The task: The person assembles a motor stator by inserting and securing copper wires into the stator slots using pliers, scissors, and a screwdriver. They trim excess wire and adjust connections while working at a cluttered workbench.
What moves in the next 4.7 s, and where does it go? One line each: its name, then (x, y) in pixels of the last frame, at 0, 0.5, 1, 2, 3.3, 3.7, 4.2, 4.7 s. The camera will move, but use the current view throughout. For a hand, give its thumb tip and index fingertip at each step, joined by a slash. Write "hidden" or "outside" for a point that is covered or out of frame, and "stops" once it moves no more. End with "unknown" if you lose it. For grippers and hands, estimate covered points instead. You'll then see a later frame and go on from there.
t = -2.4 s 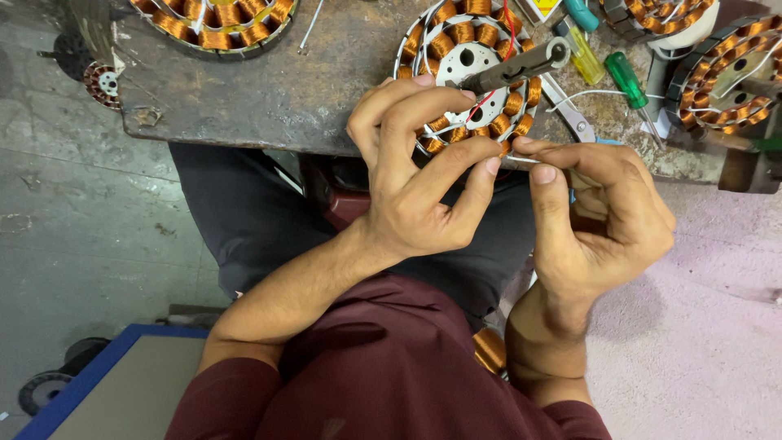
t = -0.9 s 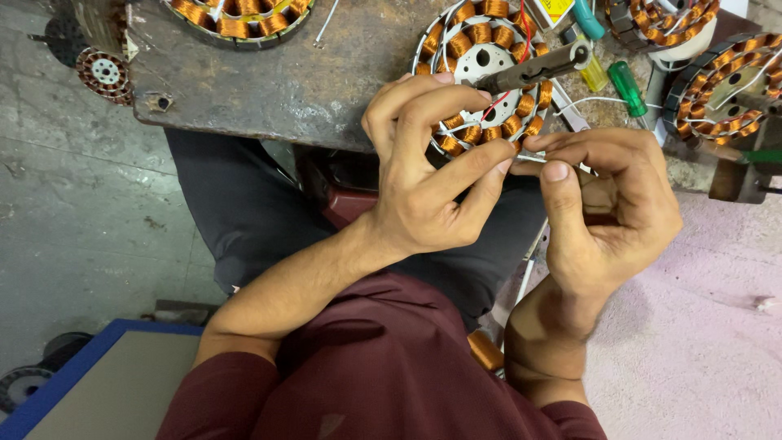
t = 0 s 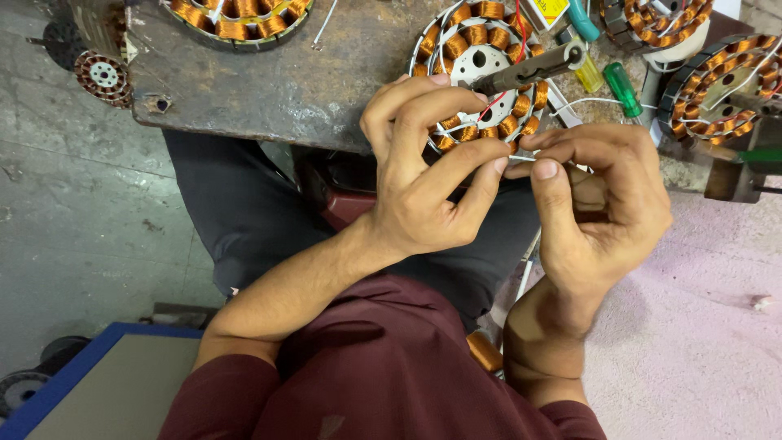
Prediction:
copper-wound stator with white hub: (479, 81) (482, 82) (483, 81) (490, 81) (500, 87) stops
left hand: (500, 159)/(499, 149) (496, 165)/(494, 148) (495, 170)/(497, 150) (494, 176)/(498, 143) (489, 180)/(494, 152) (469, 172)/(475, 148) (474, 180)/(505, 162) (501, 165)/(509, 145)
right hand: (540, 153)/(551, 159) (512, 152)/(535, 148) (518, 157)/(534, 149) (510, 164)/(551, 115) (512, 164)/(535, 151) (504, 160)/(535, 140) (504, 160)/(530, 143) (531, 158)/(554, 156)

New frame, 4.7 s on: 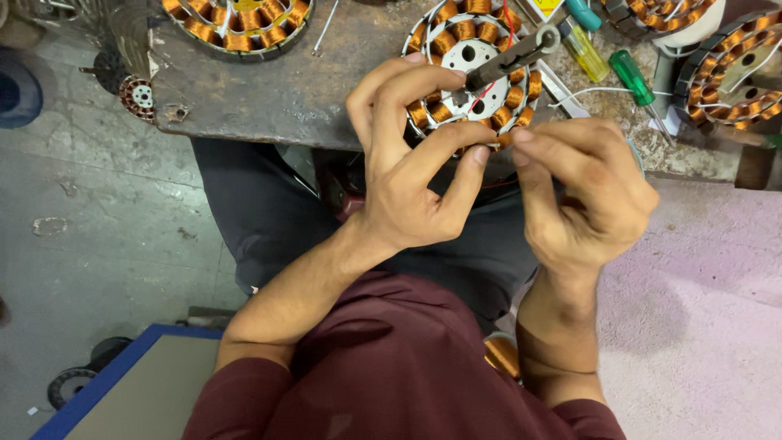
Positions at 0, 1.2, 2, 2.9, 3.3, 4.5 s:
copper-wound stator with white hub: (473, 73) (480, 79) (487, 82) (471, 83) (469, 76) (470, 90)
green-handled screwdriver: (637, 86) (637, 86) (637, 86) (637, 86) (637, 86) (618, 182)
left hand: (480, 149)/(485, 128) (493, 147)/(490, 131) (495, 162)/(488, 142) (495, 175)/(474, 143) (492, 172)/(480, 154) (483, 168)/(478, 148)
right hand: (511, 140)/(528, 134) (507, 158)/(517, 136) (605, 160)/(624, 151) (596, 195)/(612, 194) (664, 151)/(676, 127) (546, 173)/(603, 164)

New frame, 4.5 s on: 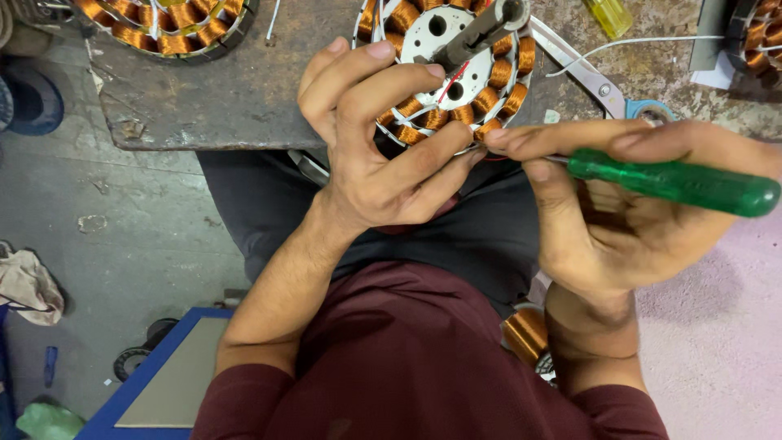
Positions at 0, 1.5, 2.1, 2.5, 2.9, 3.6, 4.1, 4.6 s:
copper-wound stator with white hub: (445, 59) (452, 67) (441, 22) (476, 39) (491, 62) (478, 59) (458, 32) (467, 40)
green-handled screwdriver: (635, 176) (717, 100) (705, 12) stops
left hand: (472, 155)/(460, 133) (493, 96)/(473, 18) outside outside (328, 18)/(391, 5) (558, 69)/outside (392, 1)/outside (378, 120)/outside
right hand: (544, 160)/(617, 149) (652, 135)/(712, 123) (606, 153)/(636, 139) (468, 237)/(580, 186) (465, 204)/(582, 145) (454, 151)/(570, 102) (442, 160)/(586, 74) (428, 152)/(618, 56)

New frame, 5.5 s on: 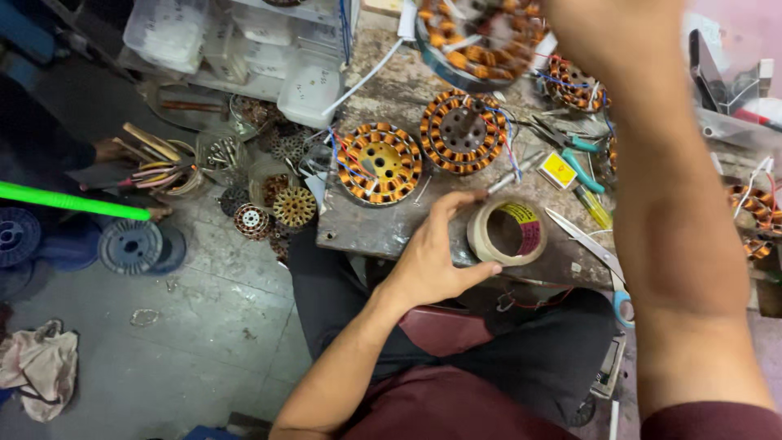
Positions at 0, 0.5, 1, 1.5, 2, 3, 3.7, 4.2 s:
copper-wound stator with white hub: (444, 114) (404, 61) (403, 65) (403, 65) (403, 65) hidden hidden hidden
copper-wound stator with grey hub: hidden (514, 5) (514, 5) (519, 6) (636, 72) (631, 250) (616, 238) (591, 228)
left hand: (495, 268)/(469, 191) (496, 260)/(467, 202) (505, 255)/(480, 189) (509, 254)/(486, 193) (509, 267)/(483, 190) (537, 215)/(513, 162) (493, 196)/(458, 156) (532, 233)/(524, 196)

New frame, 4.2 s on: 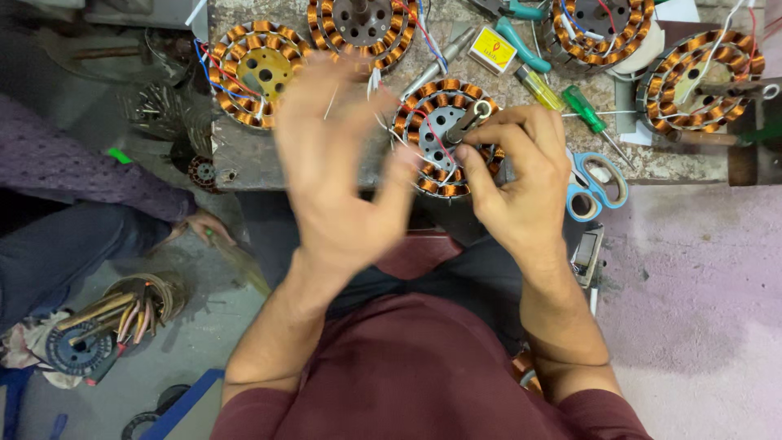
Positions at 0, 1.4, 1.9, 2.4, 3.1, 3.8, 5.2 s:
copper-wound stator with grey hub: (447, 136) (445, 140) (425, 149) (444, 147) (473, 159) (454, 155) (434, 151)
yellow lighter: (540, 89) (540, 89) (540, 89) (540, 89) (593, 132) (511, 202) (521, 194)
left hand: (412, 152)/(386, 107) (448, 179)/(446, 170) (446, 178)/(439, 173) (457, 184)/(450, 176) (462, 177)/(453, 170) (454, 169)/(448, 160) (455, 187)/(445, 165)
right hand: (464, 150)/(474, 140) (474, 177)/(472, 161) (555, 126)/(559, 128) (584, 140)/(585, 124) (574, 133)/(607, 121) (482, 197)/(517, 191) (496, 191)/(526, 189)

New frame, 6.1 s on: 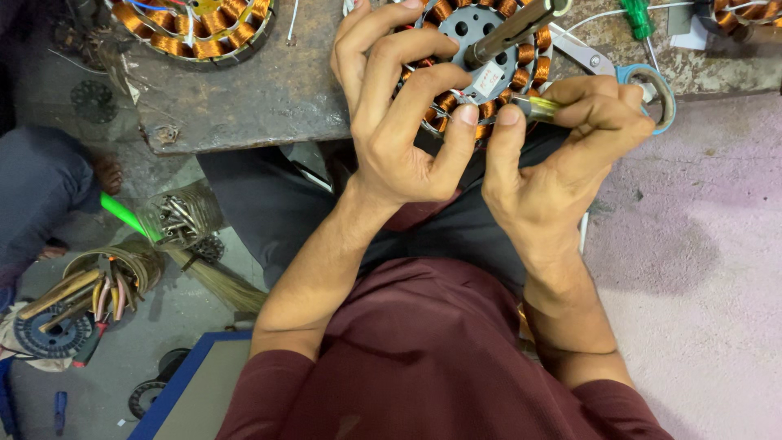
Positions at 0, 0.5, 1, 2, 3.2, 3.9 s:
yellow lighter: (545, 110) (543, 110) (540, 105) (577, 107) outside outside
left hand: (474, 106)/(462, 81) (475, 105)/(463, 80) (477, 102)/(464, 77) (476, 105)/(432, 51) (501, 125)/(486, 84) (496, 123)/(484, 102)
right hand: (510, 106)/(568, 123) (505, 106)/(571, 121) (511, 102)/(569, 125) (551, 101)/(604, 133) (647, 67)/(648, 63) (563, 86)/(559, 79)

